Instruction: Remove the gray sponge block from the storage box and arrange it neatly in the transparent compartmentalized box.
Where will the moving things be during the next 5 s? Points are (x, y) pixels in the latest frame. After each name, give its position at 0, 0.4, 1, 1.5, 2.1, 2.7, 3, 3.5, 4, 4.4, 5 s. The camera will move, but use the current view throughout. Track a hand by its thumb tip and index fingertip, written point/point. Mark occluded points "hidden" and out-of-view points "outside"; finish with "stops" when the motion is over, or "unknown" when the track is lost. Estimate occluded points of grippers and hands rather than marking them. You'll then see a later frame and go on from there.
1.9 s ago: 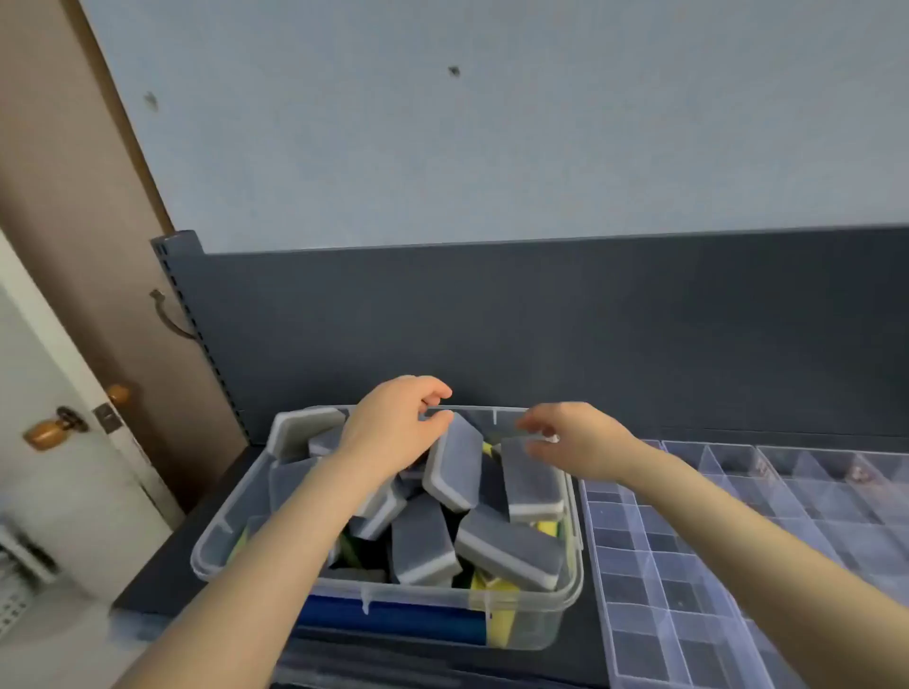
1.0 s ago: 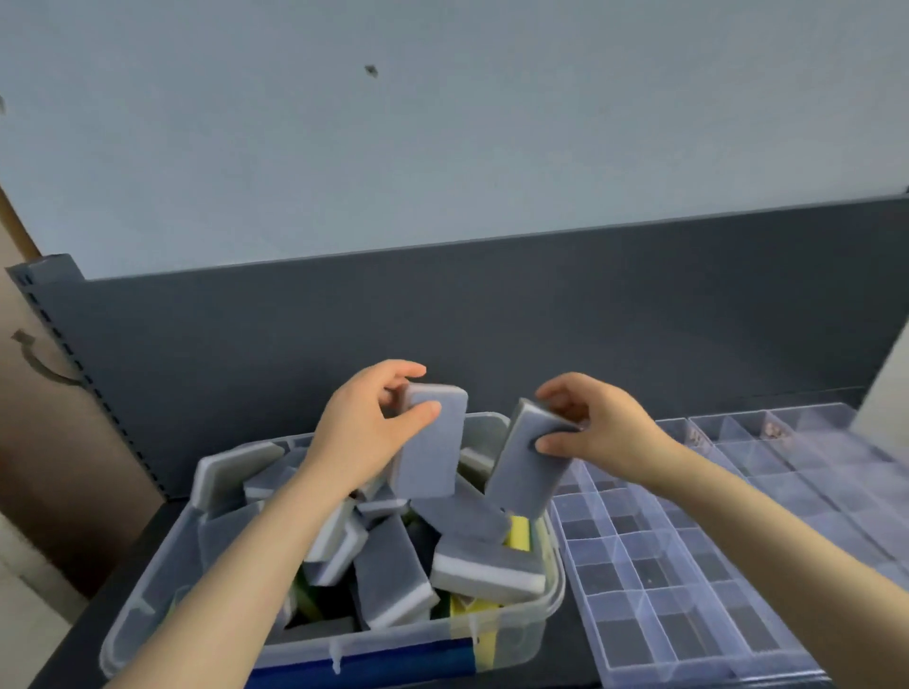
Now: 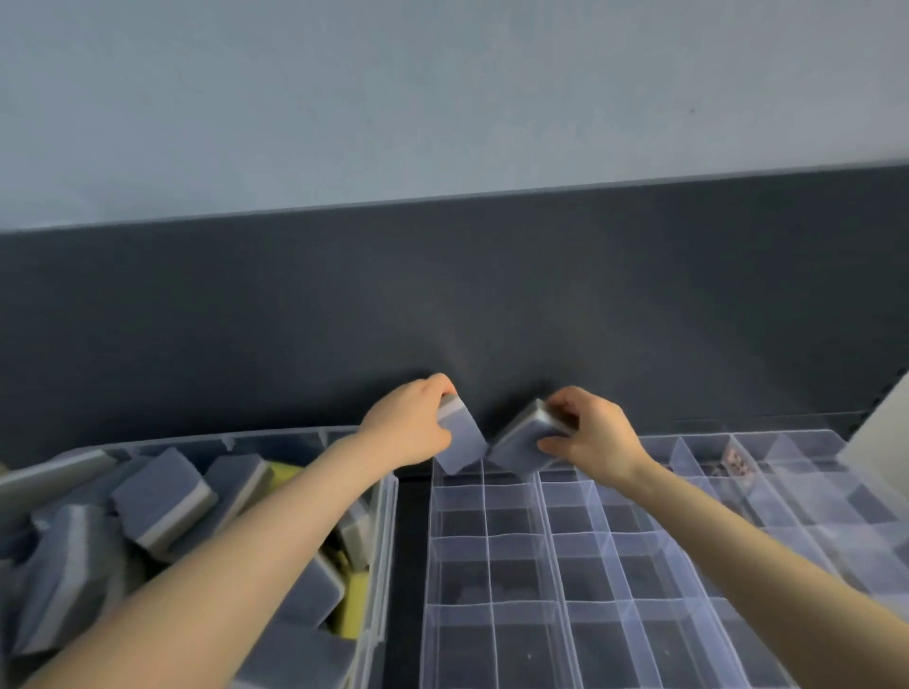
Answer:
gray sponge block: (459, 435) (461, 456) (467, 463) (464, 460) stops
gray sponge block: (528, 439) (513, 449) (502, 460) (509, 455) stops
gray sponge block: (163, 500) (163, 500) (163, 500) (163, 500) (137, 540) (38, 463) (52, 455) (268, 458) (444, 489) (461, 511) (469, 519)
gray sponge block: (310, 590) (310, 590) (310, 590) (310, 590) (287, 571) (287, 519) (309, 474) (473, 454) (534, 475) (528, 496) (508, 507)
left hand: (435, 428)/(449, 398) (439, 452)/(464, 426) (447, 471)/(471, 436) (300, 441)/(313, 408) (147, 537)/(207, 499) (139, 433)/(151, 379) (172, 408)/(170, 359) (319, 423)/(340, 372) (436, 474)/(441, 442) (446, 496)/(459, 463) (458, 521)/(458, 503)
right hand: (543, 443)/(547, 410) (524, 447)/(508, 421) (510, 467)/(490, 441) (384, 480)/(366, 445) (259, 523)/(266, 496) (259, 505)/(276, 465) (298, 468)/(317, 437) (470, 450)/(481, 416) (546, 479)/(561, 453) (539, 505)/(534, 468) (524, 518)/(517, 509)

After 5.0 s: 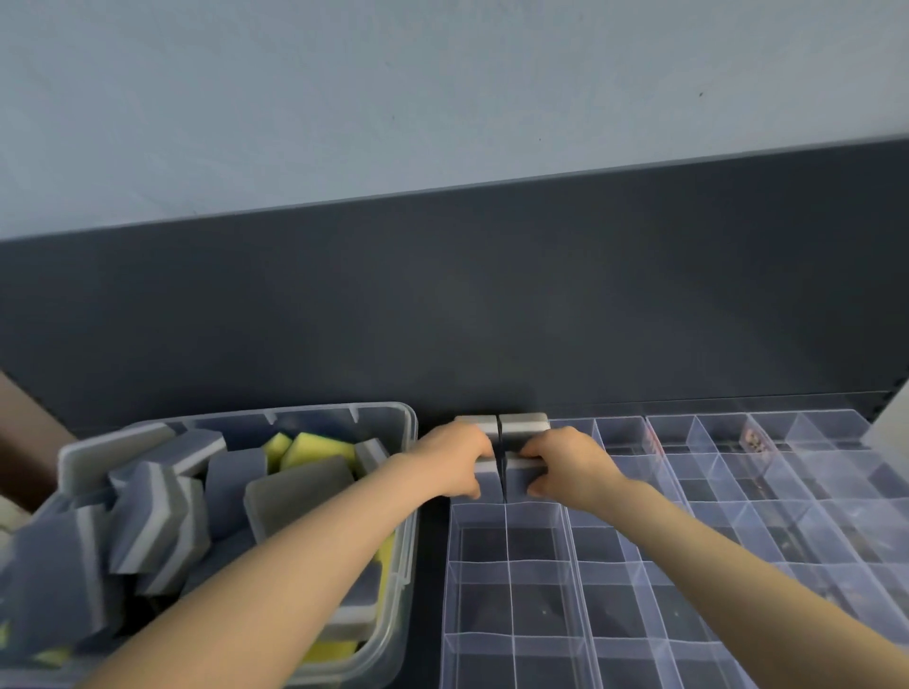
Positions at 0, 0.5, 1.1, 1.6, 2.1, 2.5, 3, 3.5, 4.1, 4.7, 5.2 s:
gray sponge block: (298, 497) (298, 497) (325, 482) (270, 447) (251, 428) (209, 450) (209, 441) (305, 428) (550, 468) (555, 520) (534, 531)
gray sponge block: (60, 582) (60, 582) (60, 582) (60, 582) (60, 582) (56, 582) (10, 534) (149, 417) (432, 475) (470, 525) (488, 536)
left hand: (477, 488)/(476, 472) (485, 495)/(483, 470) (321, 521)/(329, 475) (254, 447)/(261, 418) (91, 422)/(91, 395) (72, 557)/(89, 493) (10, 516)/(27, 465) (147, 411)/(148, 353) (418, 486)/(407, 443) (458, 522)/(465, 483) (457, 533)/(471, 524)
right hand: (538, 486)/(532, 478) (534, 485)/(520, 467) (391, 459)/(383, 427) (307, 428)/(318, 393) (251, 414)/(257, 383) (212, 436)/(214, 405) (216, 430)/(218, 396) (325, 420)/(321, 383) (566, 475)/(570, 426) (574, 537)/(564, 488) (552, 536)/(531, 521)

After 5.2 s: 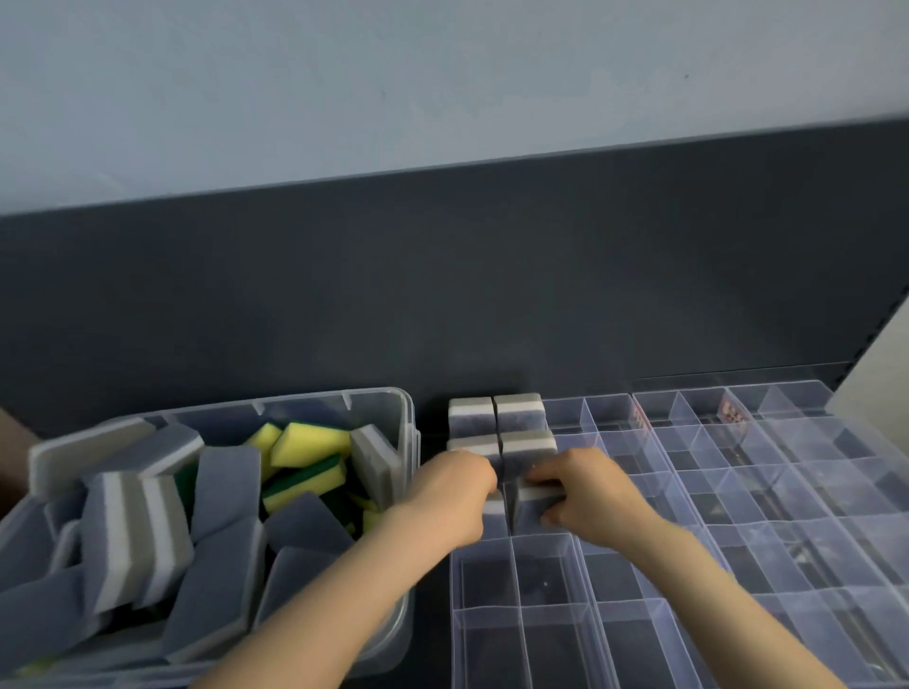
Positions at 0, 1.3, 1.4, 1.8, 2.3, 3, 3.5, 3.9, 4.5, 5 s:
gray sponge block: (291, 580) (313, 605) (301, 572) (193, 463) (128, 471) (190, 455) (413, 477) (483, 536) (485, 563) (494, 577)
gray sponge block: (305, 524) (305, 524) (305, 524) (305, 524) (323, 565) (355, 473) (554, 490) (577, 540) (569, 561) (545, 575)
left hand: (460, 511)/(474, 502) (309, 600)/(317, 519) (296, 570)/(297, 491) (202, 469)/(177, 431) (140, 470)/(118, 439) (202, 458)/(167, 395) (410, 474)/(391, 431) (479, 528)/(472, 466) (476, 551)/(487, 492) (456, 576)/(466, 567)
right hand: (554, 508)/(533, 495) (327, 548)/(310, 515) (320, 543)/(306, 500) (285, 476)/(271, 443) (293, 557)/(281, 515) (359, 471)/(365, 422) (560, 498)/(563, 435) (588, 552)/(594, 509) (582, 581)/(565, 527) (557, 581)/(525, 547)

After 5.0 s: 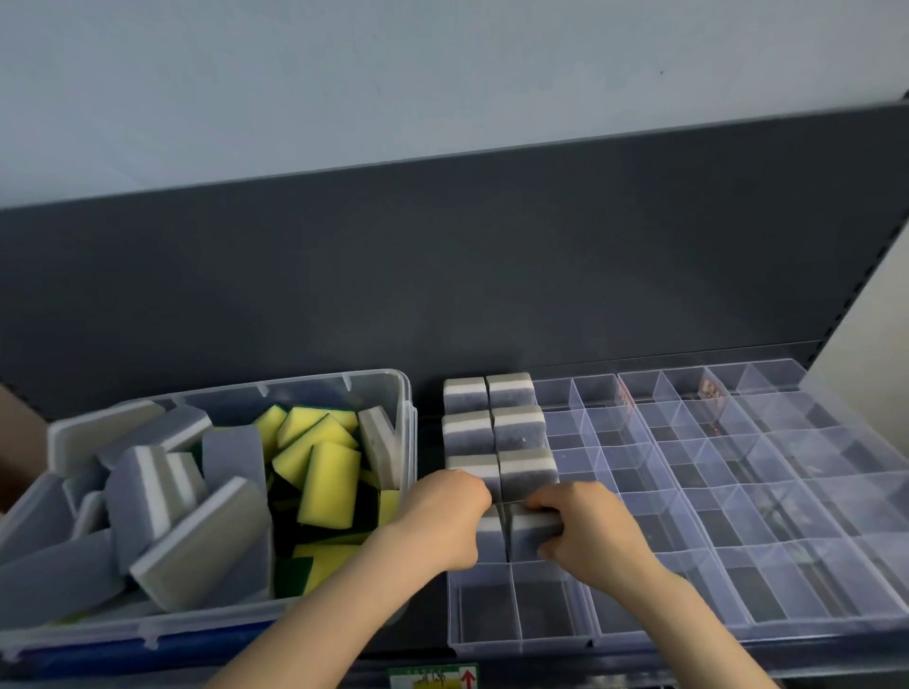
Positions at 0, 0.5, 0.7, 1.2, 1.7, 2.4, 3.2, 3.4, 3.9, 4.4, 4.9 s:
gray sponge block: (202, 544) (202, 544) (202, 544) (205, 539) (184, 458) (198, 498) (254, 483) (270, 457) (417, 432) (575, 510) (571, 566)
gray sponge block: (142, 501) (142, 501) (142, 501) (142, 501) (142, 501) (142, 501) (173, 445) (173, 428) (293, 418) (444, 519) (472, 587)
left hand: (452, 536)/(462, 529) (489, 562)/(485, 514) (474, 517)/(473, 445) (227, 513)/(224, 449) (205, 488)/(226, 491) (199, 482)/(195, 426) (153, 466)/(164, 423) (155, 436)/(152, 374) (283, 417)/(265, 357) (443, 507)/(432, 436) (475, 589)/(459, 525)
right hand: (545, 538)/(515, 509) (548, 550)/(522, 515) (506, 500)/(492, 445) (282, 517)/(255, 487) (243, 446)/(236, 437) (210, 500)/(208, 417) (256, 476)/(273, 417) (275, 453)/(299, 389) (422, 435)/(430, 383) (579, 499)/(586, 462) (581, 572)/(588, 533)

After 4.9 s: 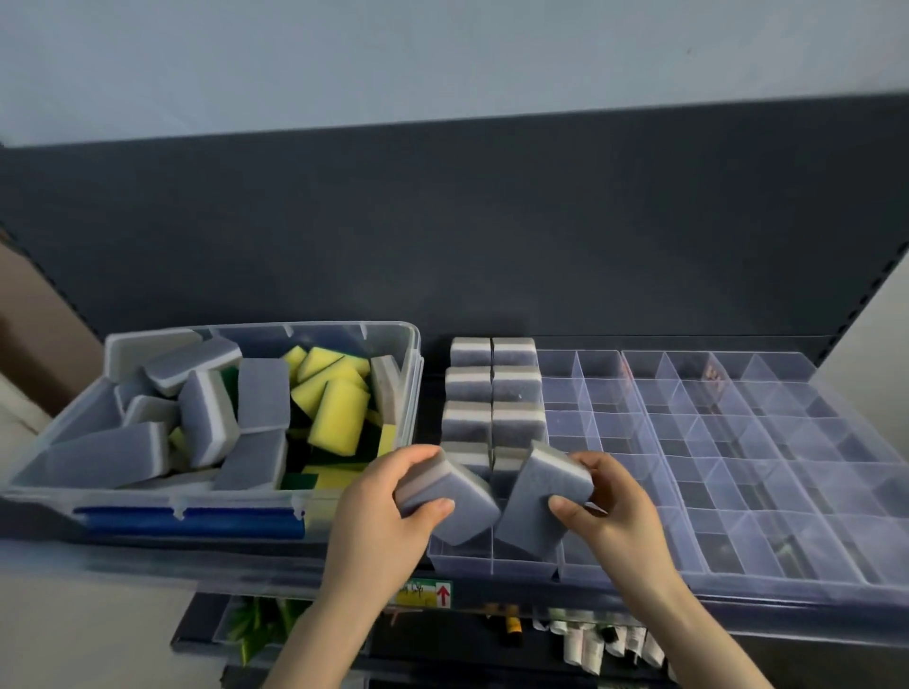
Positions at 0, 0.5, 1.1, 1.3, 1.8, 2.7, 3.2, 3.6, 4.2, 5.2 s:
gray sponge block: (543, 499) (529, 526) (523, 530) (526, 525) (526, 525) (526, 525) (526, 525) (526, 525) (526, 525) hidden
gray sponge block: (449, 499) (464, 526) (466, 529) (457, 524) (457, 524) (457, 524) (457, 524) (457, 524) (457, 524) hidden
gray sponge block: (207, 416) (207, 416) (207, 416) (207, 416) (207, 416) (208, 400) (141, 380) (147, 376) (250, 330) (563, 306)
gray sponge block: (264, 393) (264, 393) (264, 393) (264, 393) (264, 393) (264, 393) (255, 420) (253, 387) (376, 347) (639, 332)
left hand: (452, 502)/(443, 444) (470, 527)/(482, 474) (475, 531)/(487, 466) (473, 500)/(477, 440) (263, 408)/(275, 376) (202, 390)/(190, 372) (139, 352)/(149, 332) (147, 350)/(142, 328) (245, 326)/(250, 288) (551, 316)/(552, 289)
right hand: (551, 505)/(560, 471) (534, 547)/(520, 495) (534, 544)/(515, 478) (521, 511)/(500, 440) (356, 442)/(343, 401) (267, 392)/(261, 374) (247, 401)/(248, 380) (259, 375)/(269, 340) (387, 348)/(400, 312) (651, 342)/(665, 317)

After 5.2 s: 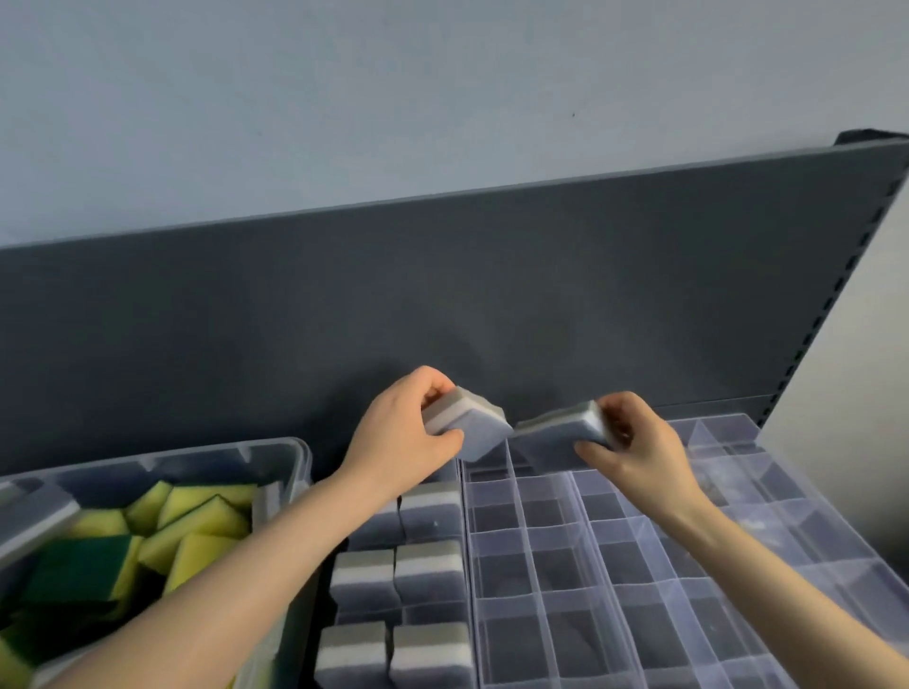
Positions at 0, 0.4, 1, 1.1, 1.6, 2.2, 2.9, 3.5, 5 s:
gray sponge block: (467, 423) (491, 441) (494, 457) stops
gray sponge block: (564, 436) (561, 439) (535, 452) stops
gray sponge block: (87, 679) (87, 679) (87, 679) (87, 679) (87, 679) (87, 679) (40, 582) (67, 624) (60, 497)
gray sponge block: (31, 520) (31, 520) (31, 520) (31, 520) (31, 520) (31, 520) (31, 520) (31, 520) (38, 502)
left hand: (457, 433)/(454, 400) (479, 445)/(486, 417) (487, 456)/(497, 428) (487, 457)/(497, 429) (469, 459)/(471, 416) (187, 532)/(196, 482) (2, 617)/(22, 555) (51, 593)/(58, 527) outside
right hand: (580, 446)/(591, 416) (572, 449)/(564, 416) (549, 452)/(534, 451) (547, 450)/(530, 447) (517, 446)/(500, 408) (315, 487)/(303, 456) (147, 577)/(151, 539) (58, 610)/(52, 563) (76, 493)/(95, 467)

